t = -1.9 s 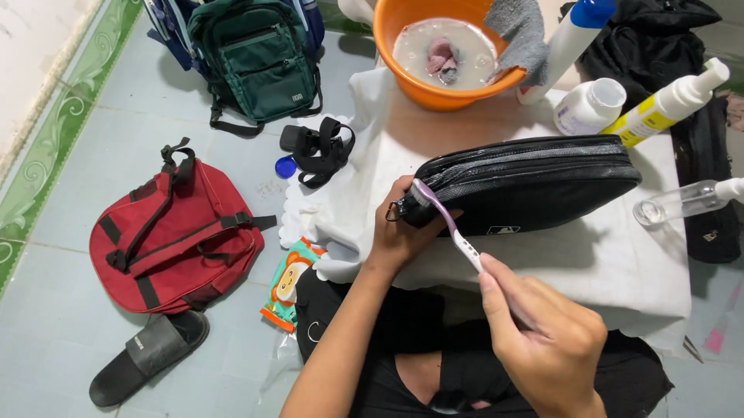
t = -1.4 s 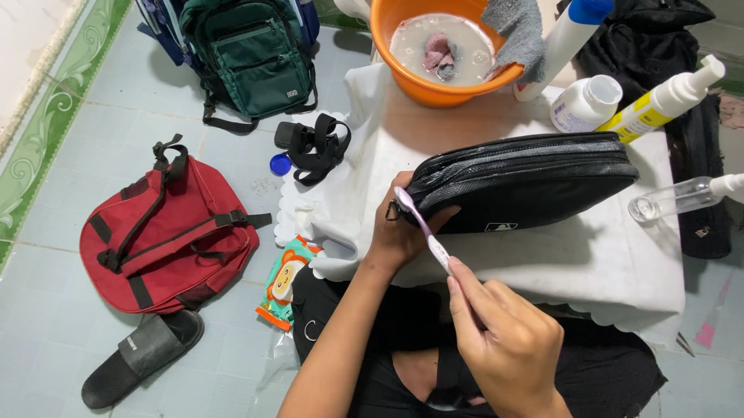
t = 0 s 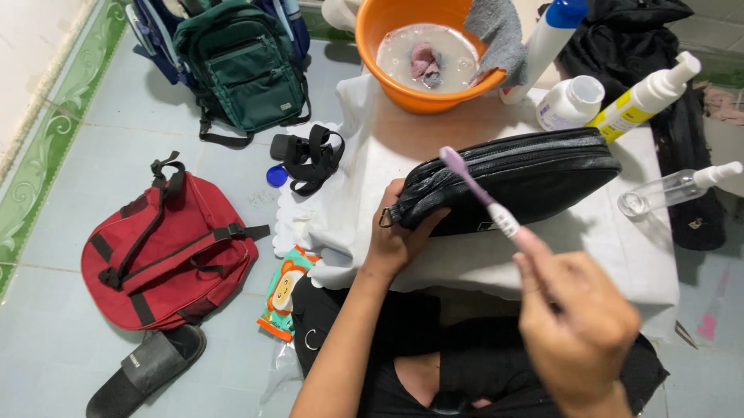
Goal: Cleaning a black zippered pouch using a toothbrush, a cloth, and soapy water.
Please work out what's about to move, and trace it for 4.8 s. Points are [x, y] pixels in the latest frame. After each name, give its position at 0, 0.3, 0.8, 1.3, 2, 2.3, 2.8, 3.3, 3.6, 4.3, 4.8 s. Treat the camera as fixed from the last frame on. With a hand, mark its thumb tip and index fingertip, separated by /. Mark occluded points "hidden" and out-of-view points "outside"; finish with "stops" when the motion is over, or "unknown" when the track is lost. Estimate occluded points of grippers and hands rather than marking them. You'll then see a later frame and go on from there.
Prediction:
purple and white toothbrush: [507, 223] [564, 200] [613, 189] [581, 195] [617, 184] [567, 152] [576, 122] [594, 121] [599, 123] [623, 124] [644, 141]
right hand: [523, 259]/[525, 229] [586, 235]/[584, 205] [628, 221]/[636, 194] [600, 226]/[602, 196] [665, 207]/[654, 189] [622, 156]/[592, 145] [633, 115]/[608, 112] [636, 123]/[638, 104] [649, 117]/[653, 115] [684, 113]/[688, 118] [700, 172]/[684, 136]

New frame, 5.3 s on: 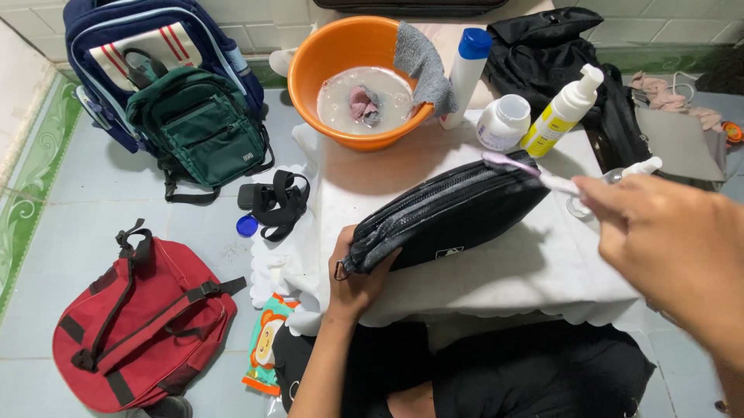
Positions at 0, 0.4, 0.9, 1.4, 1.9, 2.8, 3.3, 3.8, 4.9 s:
purple and white toothbrush: [556, 182] [573, 192] [543, 198] [489, 219] [491, 223] [563, 197] [506, 221] [449, 252] [533, 205]
right hand: [609, 204]/[588, 187] [608, 221]/[607, 200] [567, 230]/[565, 198] [512, 251]/[500, 224] [510, 255]/[501, 230] [592, 228]/[579, 198] [533, 255]/[520, 223] [479, 297]/[460, 259] [545, 244]/[549, 205]

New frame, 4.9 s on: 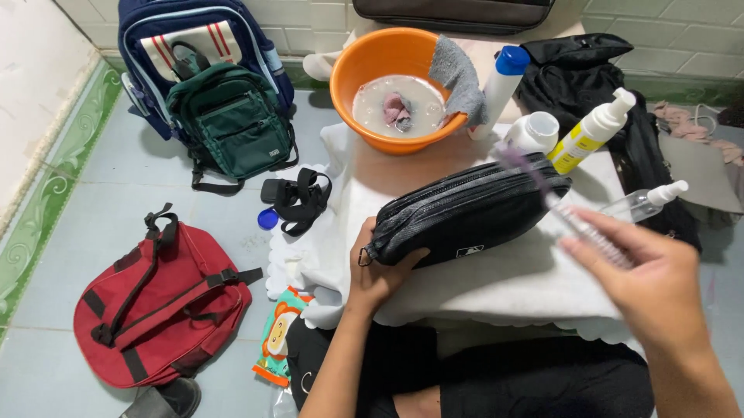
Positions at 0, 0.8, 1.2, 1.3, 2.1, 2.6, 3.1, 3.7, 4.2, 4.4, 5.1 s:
purple and white toothbrush: [563, 212] [540, 234] stops
small pink and grey cloth: [398, 111] [398, 111] [397, 109] [400, 110] [402, 67] [410, 64] [398, 70] [395, 58] [409, 59] [406, 59] [407, 40]
left hand: [425, 253]/[400, 220] [418, 241]/[390, 219] [418, 243]/[394, 223] [415, 241]/[395, 223] [417, 243]/[395, 221] [419, 240]/[396, 221] [415, 239]/[397, 219] stops
right hand: [571, 253]/[576, 215] [542, 143]/[546, 114] [415, 114]/[389, 107] [405, 101]/[403, 100] [392, 76]/[415, 38] [418, 57]/[408, 42] [400, 66]/[399, 87] [394, 64]/[406, 80] [394, 54]/[392, 62] [396, 57]/[390, 66] [400, 45]/[405, 66]

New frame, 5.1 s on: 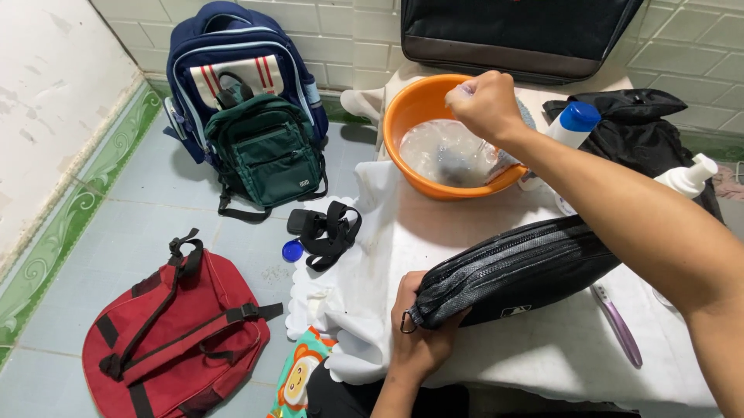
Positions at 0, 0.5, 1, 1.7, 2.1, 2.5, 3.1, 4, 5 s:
small pink and grey cloth: [464, 93] [449, 107] [461, 106] [443, 102] [439, 106] hidden hidden [642, 220] [477, 276]
left hand: [469, 303]/[447, 280] [469, 303]/[448, 280] [467, 304]/[444, 279] [469, 301]/[447, 277] [469, 301]/[446, 279] [471, 300]/[448, 277] [471, 305]/[446, 279] [461, 309]/[418, 266] [482, 309]/[418, 266]
right hand: [457, 98]/[460, 118] [445, 100]/[443, 100] [444, 116]/[455, 98] [421, 96]/[452, 129] [425, 102]/[452, 133] [432, 108]/[457, 128] [427, 62]/[456, 84] [635, 230]/[637, 189] [500, 272]/[476, 264]

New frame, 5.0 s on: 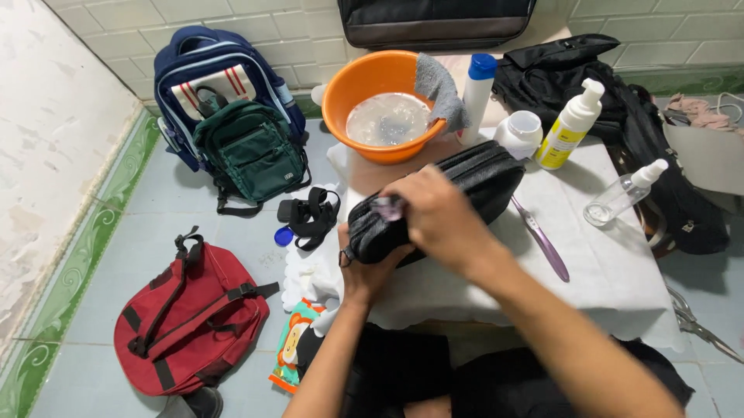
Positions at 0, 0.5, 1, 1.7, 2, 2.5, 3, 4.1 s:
black zippered pouch: [448, 195] [436, 202] [431, 208] [432, 205] [447, 196] [451, 189] [439, 198] [440, 184]
small pink and grey cloth: [389, 208] [400, 205] [460, 168] [450, 176] [349, 240] [383, 211] [509, 146] [346, 258]
left hand: [413, 242]/[364, 218] [418, 242]/[364, 215] [418, 242]/[370, 215] [421, 241]/[374, 213] [418, 238]/[375, 215] [422, 236]/[379, 215] [412, 246]/[379, 218] [414, 236]/[388, 225]
right hand: [411, 203]/[385, 197] [424, 204]/[395, 199] [482, 173]/[458, 163] [472, 181]/[445, 169] [370, 229]/[344, 232] [401, 209]/[383, 205] [527, 144]/[509, 139] [349, 237]/[355, 240]

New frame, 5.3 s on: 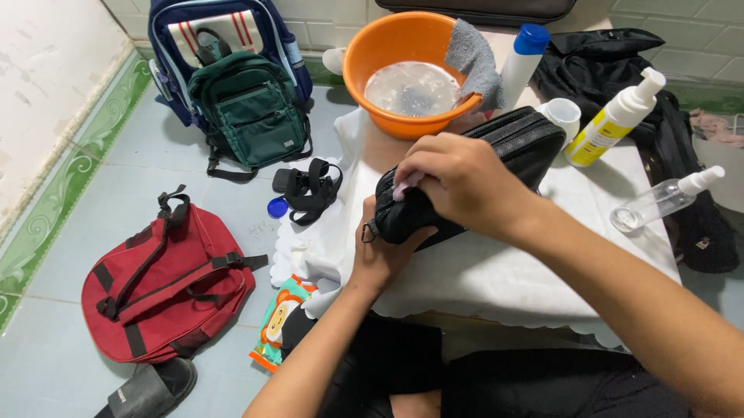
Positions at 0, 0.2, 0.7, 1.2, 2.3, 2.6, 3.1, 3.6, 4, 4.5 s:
black zippered pouch: [474, 172] [460, 192] [473, 162] [460, 182] [481, 165] [461, 187] [462, 179] [480, 163] [465, 174] [472, 174]
small pink and grey cloth: [407, 185] [477, 153] [382, 186] [511, 123] [408, 215] [487, 149] [458, 159] [385, 229] [472, 149] [471, 157]
left hand: [440, 221]/[394, 193] [442, 221]/[395, 196] [437, 218]/[396, 195] [429, 228]/[397, 199] [421, 230]/[396, 205] [438, 228]/[394, 203] [437, 218]/[393, 192] [425, 225]/[395, 206] [440, 226]/[398, 201] [440, 219]/[401, 197]
right hand: [414, 173]/[405, 183] [495, 144]/[486, 154] [387, 187]/[377, 185] [534, 126]/[513, 118] [394, 219]/[398, 209] [474, 151]/[477, 149] [459, 167]/[451, 160] [376, 225]/[376, 215] [458, 167]/[469, 164] [451, 183]/[446, 174]

